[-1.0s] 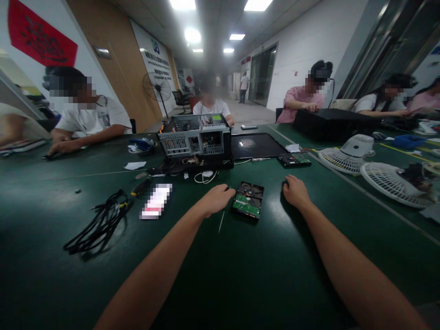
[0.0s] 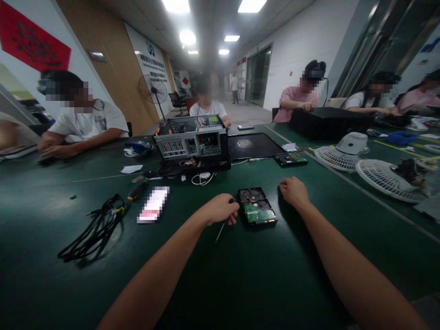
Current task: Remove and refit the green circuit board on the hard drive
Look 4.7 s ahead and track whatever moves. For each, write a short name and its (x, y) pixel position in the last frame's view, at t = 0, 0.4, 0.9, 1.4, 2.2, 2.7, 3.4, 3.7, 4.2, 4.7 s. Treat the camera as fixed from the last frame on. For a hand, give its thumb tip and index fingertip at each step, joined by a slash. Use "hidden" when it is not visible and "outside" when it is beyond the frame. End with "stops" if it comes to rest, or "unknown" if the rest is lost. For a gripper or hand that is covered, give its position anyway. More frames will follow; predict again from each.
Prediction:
hard drive with green circuit board: (256, 207) (256, 207) (255, 206) (247, 204) (251, 204) (248, 204) (248, 203) (245, 203) stops
screwdriver with dark green handle: (225, 219) (232, 203) hidden hidden hidden hidden hidden hidden (229, 177) (234, 182)
left hand: (240, 208)/(238, 208) (240, 209)/(238, 195) (234, 212)/(230, 190) (236, 213)/(233, 186) (236, 213)/(235, 186) (232, 201)/(226, 187) (235, 196)/(230, 189) (234, 197)/(226, 192) (235, 181)/(235, 171) (239, 186)/(239, 174)
right hand: (283, 185)/(281, 184) (281, 185)/(280, 186) (263, 188)/(262, 189) (249, 204)/(247, 204) (258, 192)/(258, 190) (277, 179)/(276, 177) (262, 187)/(266, 196) (258, 187)/(262, 196) (248, 201)/(255, 193) (248, 202)/(256, 194)

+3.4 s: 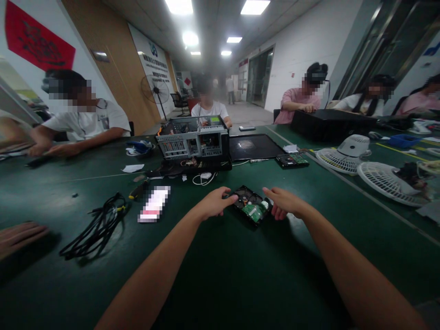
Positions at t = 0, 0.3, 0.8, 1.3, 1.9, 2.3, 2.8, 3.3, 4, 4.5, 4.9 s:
screwdriver with dark green handle: hidden hidden (231, 178) (236, 183) (237, 183) (237, 184) (233, 185) (233, 186) stops
left hand: (237, 196)/(231, 189) (235, 198)/(228, 192) (237, 182)/(237, 172) (241, 187)/(241, 174) (242, 188)/(241, 175) (242, 189)/(243, 176) (238, 187)/(242, 173) (240, 187)/(242, 174) (242, 188)/(244, 182) (248, 192)/(239, 185) (245, 188)/(236, 184)
right hand: (264, 188)/(267, 197) (260, 188)/(263, 197) (249, 202)/(257, 194) stops

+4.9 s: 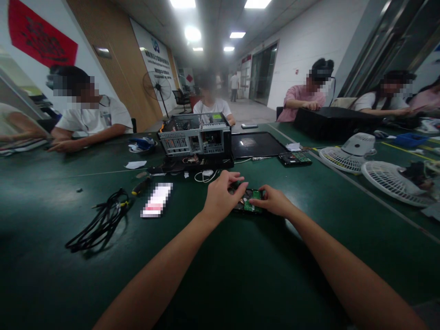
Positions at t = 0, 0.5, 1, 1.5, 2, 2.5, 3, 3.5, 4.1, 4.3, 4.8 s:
screwdriver with dark green handle: (235, 186) (234, 186) (242, 185) (235, 187) (242, 186) (235, 186) (234, 187) (243, 186) (244, 185) (245, 186) (236, 187)
left hand: (247, 185)/(238, 181) (244, 183)/(243, 179) (243, 183)/(246, 176) (246, 186)/(242, 180) (238, 182)/(245, 173) (244, 185)/(241, 179) (248, 187)/(241, 181) (239, 182)/(248, 175) (242, 184)/(247, 176) (241, 184)/(248, 176) (248, 187)/(241, 181)

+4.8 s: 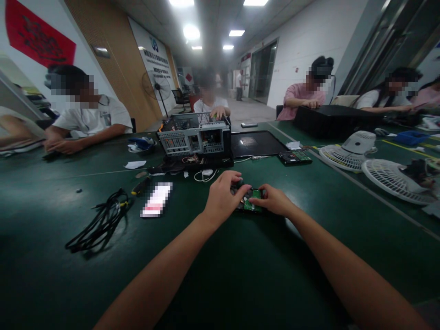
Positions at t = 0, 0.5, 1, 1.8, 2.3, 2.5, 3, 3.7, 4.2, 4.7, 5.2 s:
left hand: (247, 186)/(240, 180) (243, 183)/(246, 176) (246, 186)/(243, 178) (239, 182)/(249, 174) (252, 191)/(243, 181) (247, 187)/(244, 180) (242, 183)/(250, 176) (245, 184)/(244, 179) (244, 183)/(245, 178) (244, 184)/(242, 180) (241, 182)/(246, 176)

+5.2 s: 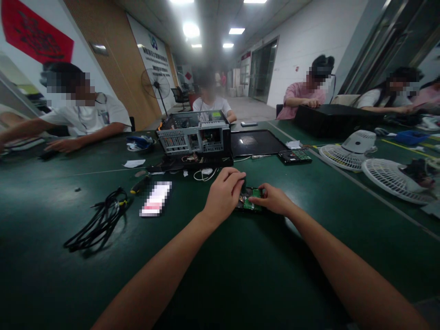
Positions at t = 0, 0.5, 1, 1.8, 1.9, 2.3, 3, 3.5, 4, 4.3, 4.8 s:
screwdriver with dark green handle: (243, 184) (235, 186) (238, 184) (237, 185) (236, 185) (238, 184) (238, 183) (239, 184) (242, 185) (242, 181) (242, 180)
left hand: (241, 181)/(247, 175) (249, 186)/(241, 178) (242, 182)/(244, 176) (247, 185)/(243, 176) (248, 185)/(241, 177) (243, 183)/(244, 175) (240, 186)/(244, 175) (242, 183)/(247, 177) (247, 186)/(251, 177) (243, 183)/(249, 173) (241, 182)/(246, 173)

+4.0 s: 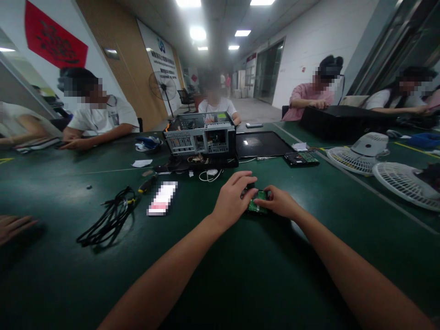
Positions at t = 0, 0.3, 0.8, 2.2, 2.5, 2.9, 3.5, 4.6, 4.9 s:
hard drive with green circuit board: (254, 202) (253, 201) (254, 200) (252, 201) (252, 201) (253, 201) (250, 201) (253, 206) (249, 212)
screwdriver with dark green handle: (248, 187) (248, 184) (248, 182) (241, 185) (240, 186) (242, 183) (235, 174) hidden hidden
left hand: (253, 189)/(257, 180) (249, 186)/(255, 175) (247, 184)/(252, 176) (252, 185)/(248, 177) (252, 185)/(244, 179) (246, 184)/(250, 175) (240, 174)/(239, 165) (251, 202)/(238, 213) (248, 192)/(238, 206)
right hand: (255, 200)/(263, 193) (256, 200)/(263, 192) (255, 200)/(263, 192) (256, 200)/(263, 193) (256, 200)/(263, 193) (256, 199)/(264, 193) (256, 198)/(260, 190) (255, 205)/(274, 213) (252, 210)/(272, 231)

